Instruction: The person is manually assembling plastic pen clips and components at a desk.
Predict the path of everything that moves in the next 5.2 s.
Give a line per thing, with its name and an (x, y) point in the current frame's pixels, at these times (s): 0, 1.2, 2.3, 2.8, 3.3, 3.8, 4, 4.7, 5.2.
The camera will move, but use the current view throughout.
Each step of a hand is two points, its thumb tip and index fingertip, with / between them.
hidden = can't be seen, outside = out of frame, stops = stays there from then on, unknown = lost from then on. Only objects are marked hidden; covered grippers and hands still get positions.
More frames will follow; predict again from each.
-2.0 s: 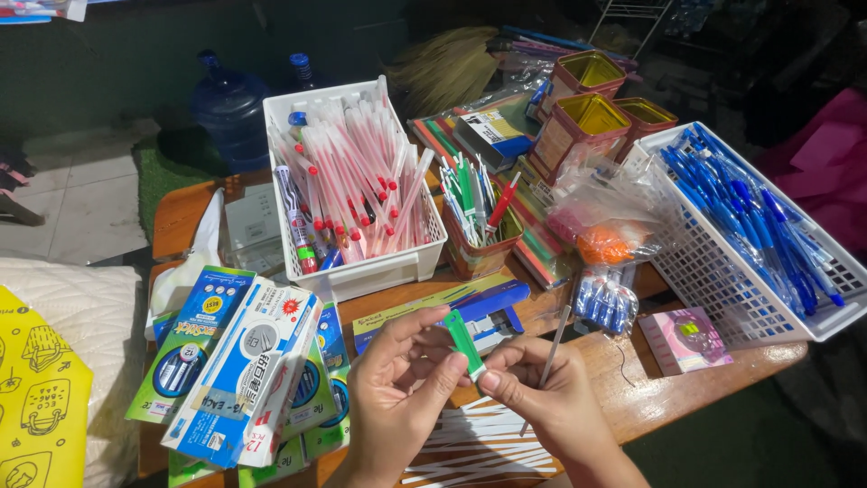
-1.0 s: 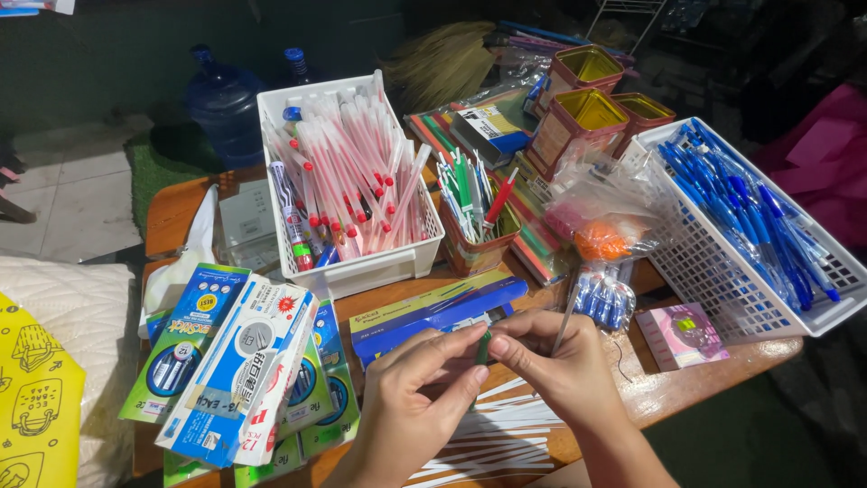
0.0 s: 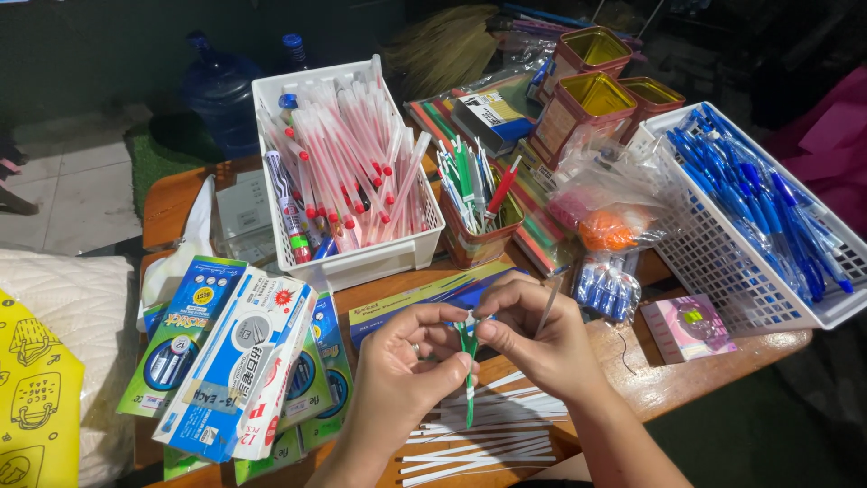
green plastic fastener clip: (469, 363) (462, 353) (460, 370) (464, 388) (464, 386) (479, 404) (483, 409) (469, 388) (486, 376)
thin white plastic strip: (549, 309) (557, 312) (606, 388) (621, 403) (593, 402) (587, 447) (584, 455) (596, 397) (602, 369)
left hand: (465, 359)/(465, 317) (459, 349)/(449, 308) (456, 376)/(433, 364) (464, 398)/(439, 381) (472, 383)/(446, 374) (489, 408)/(462, 398) (491, 410)/(465, 399) (474, 388)/(454, 368) (473, 385)/(472, 337)
right hand: (483, 327)/(483, 315) (499, 329)/(495, 325) (509, 400)/(507, 382) (507, 410)/(511, 391) (494, 397)/(491, 387) (489, 398)/(491, 385) (500, 392)/(499, 388) (508, 397)/(507, 377) (519, 403)/(520, 392)

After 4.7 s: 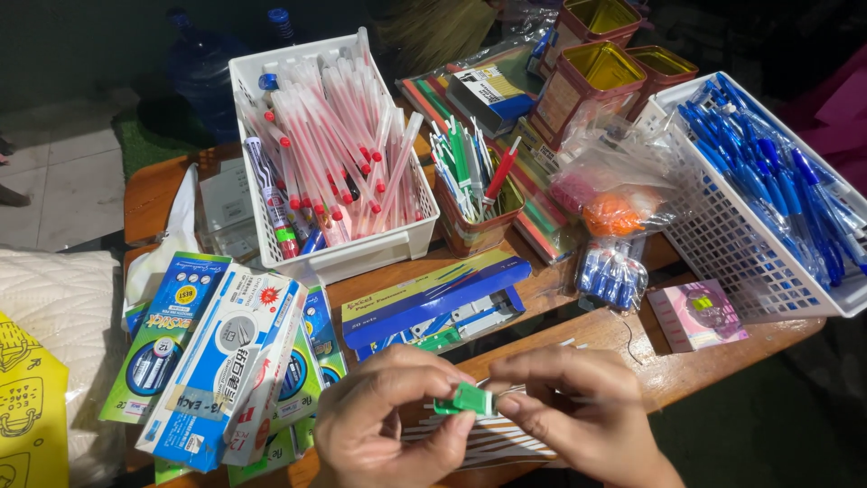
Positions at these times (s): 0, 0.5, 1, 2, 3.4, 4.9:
green plastic fastener clip: (465, 401) (519, 413) (538, 419) (592, 358) (567, 362) (567, 362)
thin white plastic strip: (604, 405) (610, 371) (600, 358) (636, 325) (509, 296) (538, 264)
blue and yellow fastener box: (435, 308) (435, 308) (435, 308) (438, 289) (432, 289) (438, 304)
left hand: (471, 401)/(448, 380) (471, 394)/(468, 343) (485, 399)/(479, 362) (428, 339)/(431, 318) (439, 306)/(457, 304) (430, 328)/(465, 312)
right hand: (509, 403)/(508, 382) (520, 408)/(522, 394) (524, 409)/(522, 403) (604, 342)/(615, 324) (472, 315)/(473, 296) (540, 281)/(534, 270)

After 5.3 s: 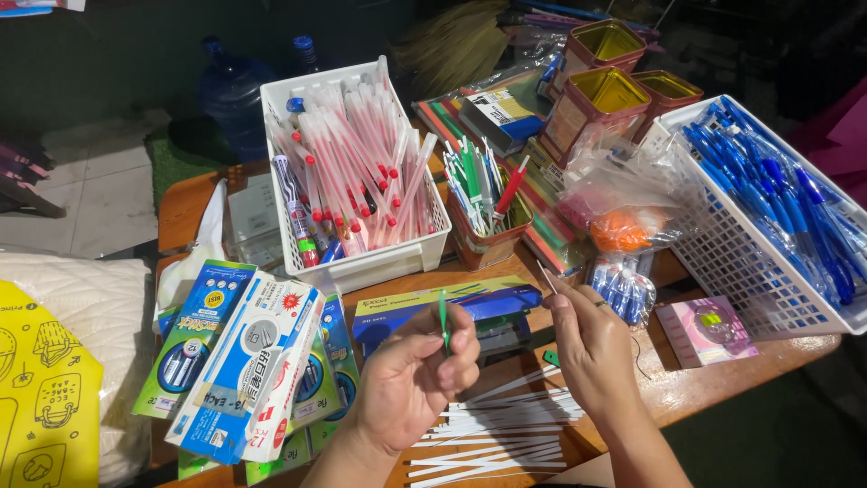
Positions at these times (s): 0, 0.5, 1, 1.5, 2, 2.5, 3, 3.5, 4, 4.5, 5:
thin white plastic strip: (549, 279) (495, 350) (481, 359) (492, 358) (494, 355) (485, 352) (486, 351) (484, 354) (486, 360) (473, 352) (463, 352)
green plastic fastener clip: (443, 323) (415, 302) (428, 315) (469, 335) (484, 347) (470, 344) (476, 346) (475, 349) (479, 358) (468, 345) (457, 345)
left hand: (434, 333)/(460, 323) (425, 311)/(425, 312) (434, 322)/(432, 325) (469, 342)/(451, 320) (481, 353)/(462, 321) (452, 341)/(445, 333) (456, 341)/(450, 336) (444, 335)/(457, 335) (441, 341)/(447, 351) (427, 327)/(444, 310) (407, 327)/(433, 307)
right hand: (559, 294)/(547, 285) (509, 373)/(495, 348) (490, 387)/(473, 364) (493, 375)/(494, 333) (498, 369)/(512, 372) (502, 371)/(497, 358) (507, 374)/(510, 354) (506, 371)/(509, 363) (517, 372)/(522, 361) (502, 379)/(511, 357) (512, 379)/(506, 387)

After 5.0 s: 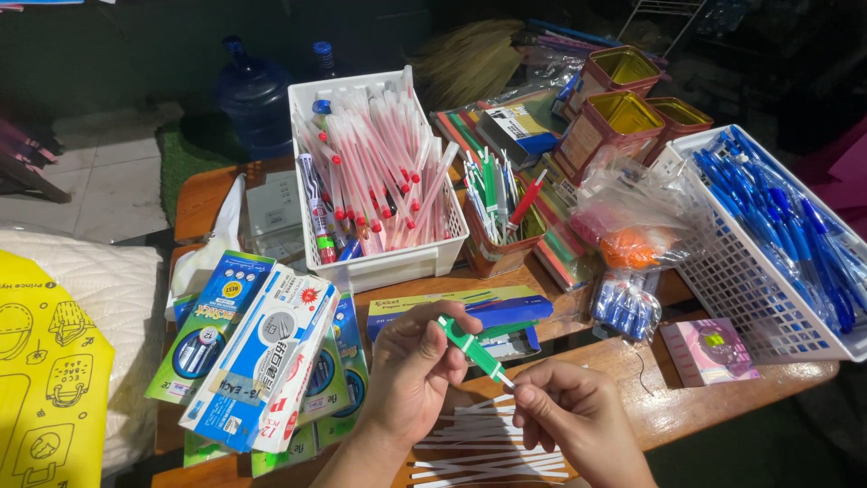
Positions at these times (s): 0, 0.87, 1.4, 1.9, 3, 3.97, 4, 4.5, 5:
thin white plastic strip: (480, 355) (492, 322) (505, 198) (495, 196) hidden hidden hidden hidden hidden
green plastic fastener clip: (473, 348) (491, 322) (504, 198) (485, 184) stops
green plastic fastener clip: hidden hidden hidden hidden (515, 323) (479, 267) (482, 268) (514, 293) (496, 282)
thin white plastic strip: hidden hidden hidden hidden hidden (517, 316) (519, 317) (529, 302) (527, 308)
left hand: (429, 326)/(454, 309) (473, 300)/(482, 280) (507, 155)/(509, 143) (522, 324)/(521, 322) (522, 330)/(525, 314) (488, 277)/(485, 273) (491, 277)/(486, 275) (519, 309)/(500, 299) (502, 293)/(488, 288)
right hand: (523, 386)/(517, 393) (522, 356)/(517, 358) (548, 346)/(546, 336) (511, 416)/(511, 401) (534, 400)/(527, 386) (534, 344)/(534, 353) (535, 342)/(535, 352) (538, 335)/(543, 331) (552, 350)/(540, 336)

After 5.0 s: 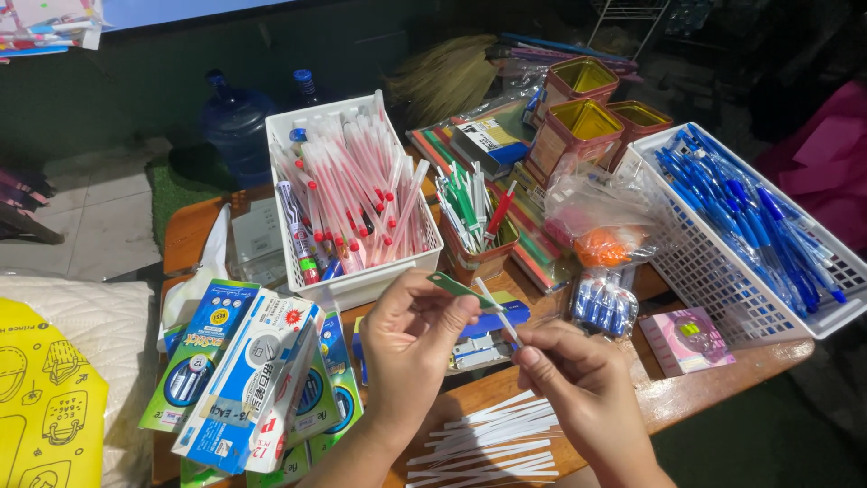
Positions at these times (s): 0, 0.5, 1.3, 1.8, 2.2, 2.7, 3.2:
green plastic fastener clip: (463, 291) (436, 283) (468, 314) (494, 319) (488, 315) (487, 319) (474, 311)
thin white plastic strip: (500, 314) (503, 322) (510, 323) (502, 315) (496, 314) (484, 302) (482, 313)
left hand: (470, 302)/(456, 297) (444, 293)/(433, 285) (468, 316)/(459, 307) (489, 328)/(473, 320) (478, 312)/(457, 289) (472, 316)/(452, 297) (454, 302)/(442, 286)
right hand: (526, 353)/(515, 341) (531, 361)/(531, 335) (534, 365)/(536, 344) (530, 353)/(539, 336) (523, 356)/(530, 340) (522, 351)/(530, 330) (516, 349)/(520, 330)

